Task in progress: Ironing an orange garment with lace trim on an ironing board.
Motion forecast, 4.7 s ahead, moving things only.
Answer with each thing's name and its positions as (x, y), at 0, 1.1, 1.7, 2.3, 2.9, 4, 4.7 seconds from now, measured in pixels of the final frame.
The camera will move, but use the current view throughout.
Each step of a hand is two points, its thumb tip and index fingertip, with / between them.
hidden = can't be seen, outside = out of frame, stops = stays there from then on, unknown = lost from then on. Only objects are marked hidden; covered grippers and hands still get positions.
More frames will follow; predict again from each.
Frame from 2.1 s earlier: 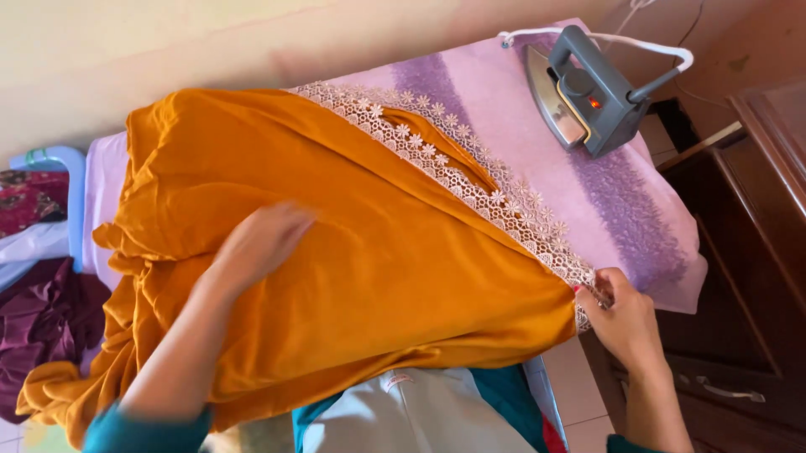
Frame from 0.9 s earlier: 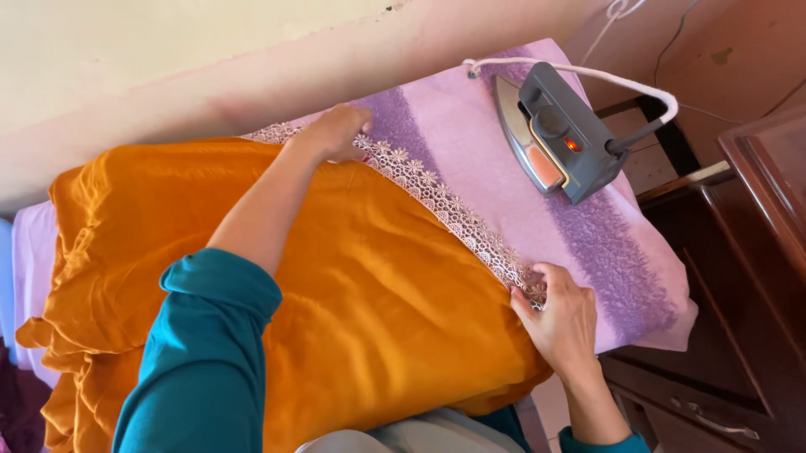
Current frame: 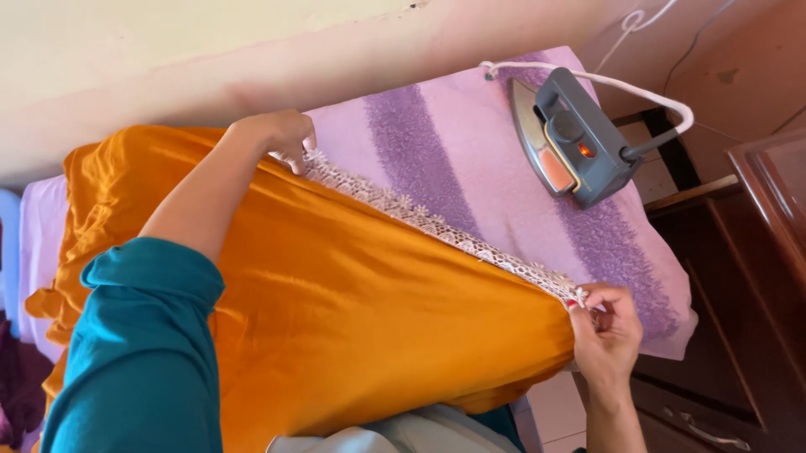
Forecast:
orange garment with lace trim: (309, 287) (347, 252) (358, 258) (363, 264) (369, 263) (316, 293) (370, 267)
gray iron with white cord: (574, 138) (574, 138) (574, 138) (574, 138) (574, 138) (464, 284) (577, 317)
left hand: (295, 173)/(311, 149) (377, 61)/(384, 57) (415, 140)/(421, 120) (436, 138)/(451, 131) (461, 135)/(486, 132) (354, 200)/(348, 172) (477, 153)/(486, 141)
right hand: (575, 304)/(587, 305) (583, 289)/(566, 278) (561, 304)/(563, 269) (572, 302)/(571, 276) (587, 315)/(583, 300) (421, 297)/(460, 270) (535, 294)/(579, 301)

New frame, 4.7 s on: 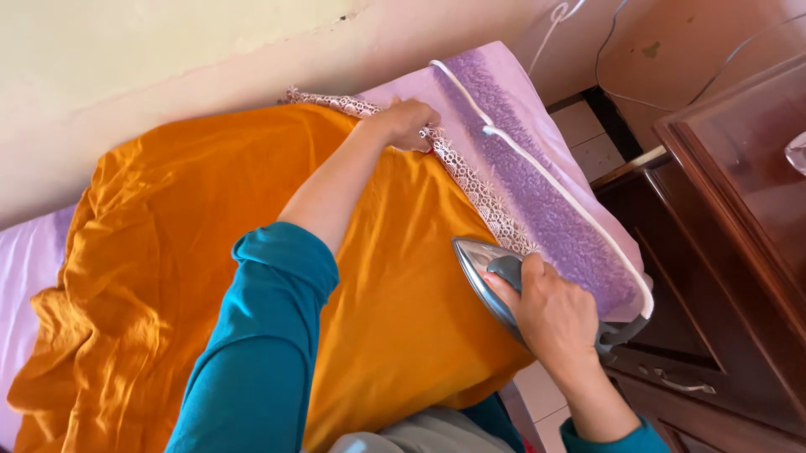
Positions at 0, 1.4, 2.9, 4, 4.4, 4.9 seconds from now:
orange garment with lace trim: (334, 277) (288, 266) (258, 289) (239, 305) (218, 317) (225, 325)
gray iron with white cord: (535, 299) (429, 161) (416, 186) (381, 252) (333, 142) (381, 364)
left hand: (426, 150)/(433, 137) (335, 91)/(343, 77) (441, 395)/(445, 332) (346, 421)/(344, 390) (335, 423)/(331, 389) (191, 430)/(160, 407)
right hand: (491, 284)/(533, 284) (382, 134)/(418, 126) (361, 172)/(399, 150) (331, 281)/(365, 240) (265, 132)/(304, 114) (333, 423)/(355, 371)

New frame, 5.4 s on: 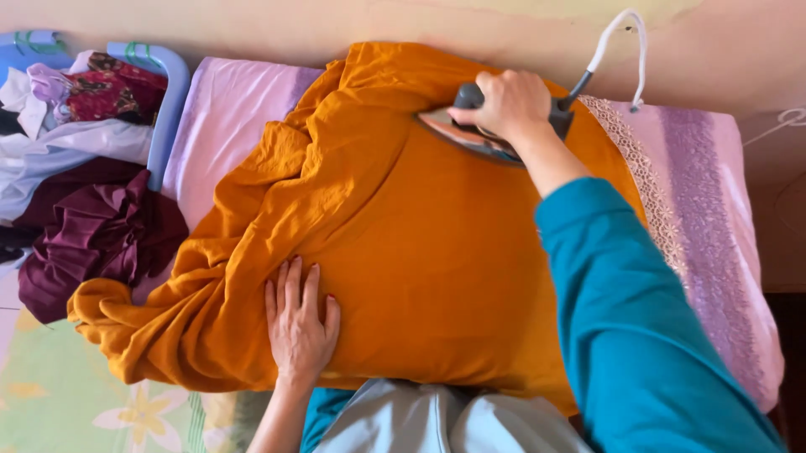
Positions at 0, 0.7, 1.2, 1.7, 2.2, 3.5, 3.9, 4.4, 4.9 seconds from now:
orange garment with lace trim: (403, 226) (423, 224) (405, 222) (401, 225) (394, 239) (416, 227) (423, 229) (396, 238) (402, 241)
gray iron with white cord: (494, 126) (521, 318) (542, 135) (476, 302) (428, 211) (559, 195) (543, 229) (459, 178) (449, 323)
left hand: (327, 296)/(317, 265) (293, 180)/(281, 167) (217, 112)/(197, 107) (329, 255)/(322, 221) (306, 243)/(302, 214) (429, 256)/(417, 213) (400, 249)/(395, 213) (349, 291)/(331, 255) (335, 290)/(314, 258)
right hand: (449, 125)/(490, 101) (470, 332)/(512, 311) (500, 106)/(542, 103) (428, 338)/(450, 296) (377, 210)/(417, 187) (506, 180)/(550, 175) (482, 229)/(519, 207) (410, 185)/(449, 155) (404, 348)/(428, 303)

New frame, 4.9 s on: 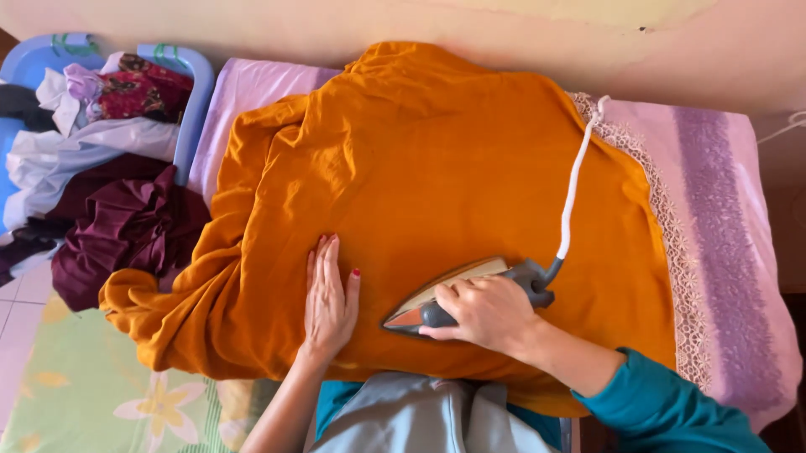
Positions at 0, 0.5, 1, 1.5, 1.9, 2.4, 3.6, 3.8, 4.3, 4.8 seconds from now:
orange garment with lace trim: (422, 226) (432, 215) (448, 222) (457, 223) (457, 225) (454, 221) (459, 252) (458, 271) (470, 260) (516, 286)
gray iron with white cord: (472, 299) (516, 164) (602, 203) (570, 305) (678, 229) (732, 168) (759, 184) stops
left hand: (355, 273)/(336, 240) (380, 227)/(363, 209) (457, 230)/(444, 191) (442, 220)/(437, 187) (428, 223)/(433, 193) (343, 260)/(341, 234) (322, 292)/(326, 298) (325, 372)/(320, 375) (643, 390)/(708, 367) (614, 287)/(605, 244)
right hand: (423, 330)/(447, 287) (459, 164)/(498, 149) (545, 189)/(588, 181) (517, 308)/(545, 284) (626, 191)/(671, 202) (714, 118)/(757, 136) (668, 235)/(678, 215) (690, 338)/(689, 315) (702, 408)/(677, 384) outside/(777, 446)

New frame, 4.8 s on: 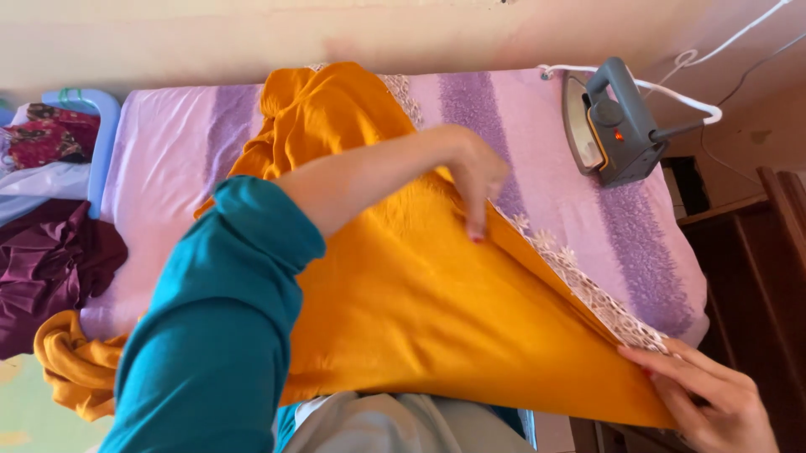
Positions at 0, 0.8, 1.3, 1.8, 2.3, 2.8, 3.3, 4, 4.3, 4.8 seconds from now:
orange garment with lace trim: (384, 258) (187, 241) (145, 304) (370, 227) (409, 217) (392, 235) (396, 236) (350, 247) (338, 242) (342, 233)
left hand: (470, 239)/(460, 202) (70, 120)/(67, 95) unknown
right hand: (651, 373)/(625, 349) (488, 391)/(455, 387) (521, 403)/(495, 396) (611, 296)/(599, 269) (590, 297)/(591, 264) (590, 286)/(598, 270) (596, 280)/(606, 265) (603, 288)/(611, 288) (590, 286)/(606, 262) (535, 266)/(543, 254)

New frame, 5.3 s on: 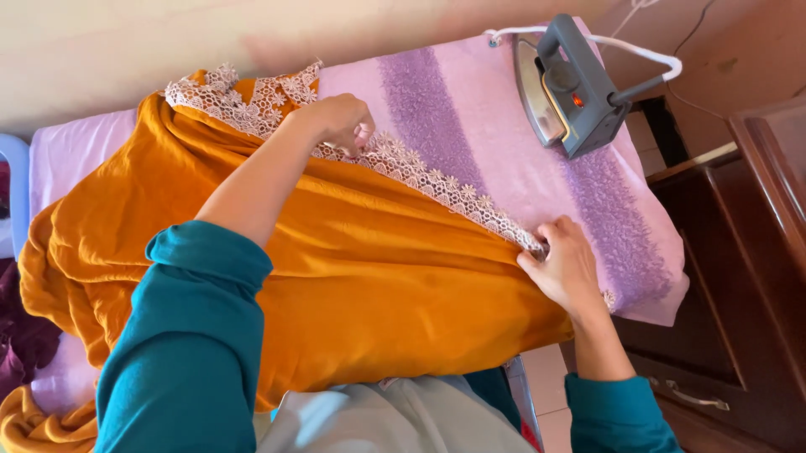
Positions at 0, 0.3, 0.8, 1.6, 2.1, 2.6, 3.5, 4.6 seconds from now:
orange garment with lace trim: (302, 252) (299, 256) (289, 247) (296, 244) (96, 282) (302, 215) (339, 206) (315, 219)
gray iron with white cord: (569, 91) (569, 91) (569, 91) (569, 91) (569, 91) (569, 91) (569, 91) (554, 84)
left hand: (351, 155)/(360, 148) (323, 141)/(329, 133) (309, 136)/(315, 126) (269, 69)/(282, 57) outside outside (409, 83)/(428, 61) (468, 195)/(464, 149)
right hand: (521, 257)/(538, 245) (550, 281)/(556, 281) (549, 296)/(561, 299) (565, 304)/(578, 316) (308, 421)/(270, 428) (546, 249)/(536, 232) (531, 247)/(530, 230) (526, 50)/(571, 17)

